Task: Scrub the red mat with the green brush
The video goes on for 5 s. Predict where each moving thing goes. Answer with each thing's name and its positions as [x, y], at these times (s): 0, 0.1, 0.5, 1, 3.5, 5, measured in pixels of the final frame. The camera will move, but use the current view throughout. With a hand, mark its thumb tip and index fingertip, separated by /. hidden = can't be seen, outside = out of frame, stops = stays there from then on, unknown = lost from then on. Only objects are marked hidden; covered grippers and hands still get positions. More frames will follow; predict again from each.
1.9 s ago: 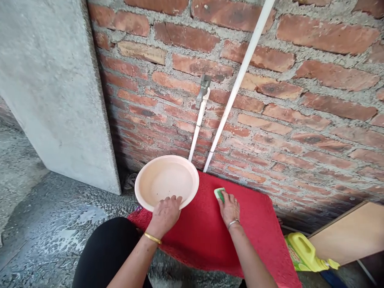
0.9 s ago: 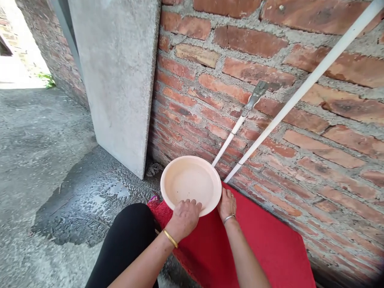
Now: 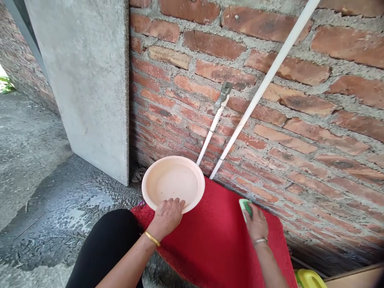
green and white scrub brush: [246, 209] [231, 199] [212, 187] [285, 235] [231, 216] outside
left hand: [178, 209]/[182, 206] [178, 209]/[182, 207] [177, 210]/[182, 208] [178, 210]/[183, 207] [184, 203]/[185, 179] [183, 201]/[182, 180]
right hand: [246, 210]/[249, 204] [231, 202]/[233, 197] [213, 189]/[213, 184] [285, 231]/[289, 231] [230, 221]/[231, 214] outside

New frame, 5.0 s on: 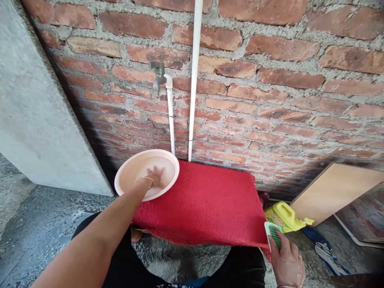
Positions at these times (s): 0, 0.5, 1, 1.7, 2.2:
green and white scrub brush: [274, 235] [234, 224] [246, 217] [252, 210] [212, 207]
right hand: [271, 235]/[277, 229] [233, 232]/[233, 222] [245, 223]/[247, 215] [250, 211]/[252, 206] [212, 213]/[214, 205]

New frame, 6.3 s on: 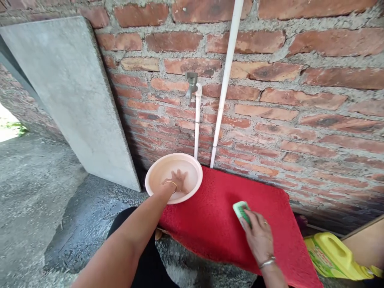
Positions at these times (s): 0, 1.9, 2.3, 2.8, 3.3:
green and white scrub brush: [242, 213] [231, 188] [290, 212] [220, 178] [230, 176]
left hand: [188, 193]/[187, 173] [195, 187]/[193, 173] [194, 188]/[191, 174] [192, 193]/[190, 174] unknown
right hand: [243, 219]/[244, 211] [231, 192]/[231, 187] [288, 211]/[291, 208] [220, 180]/[221, 176] [230, 179]/[230, 174]

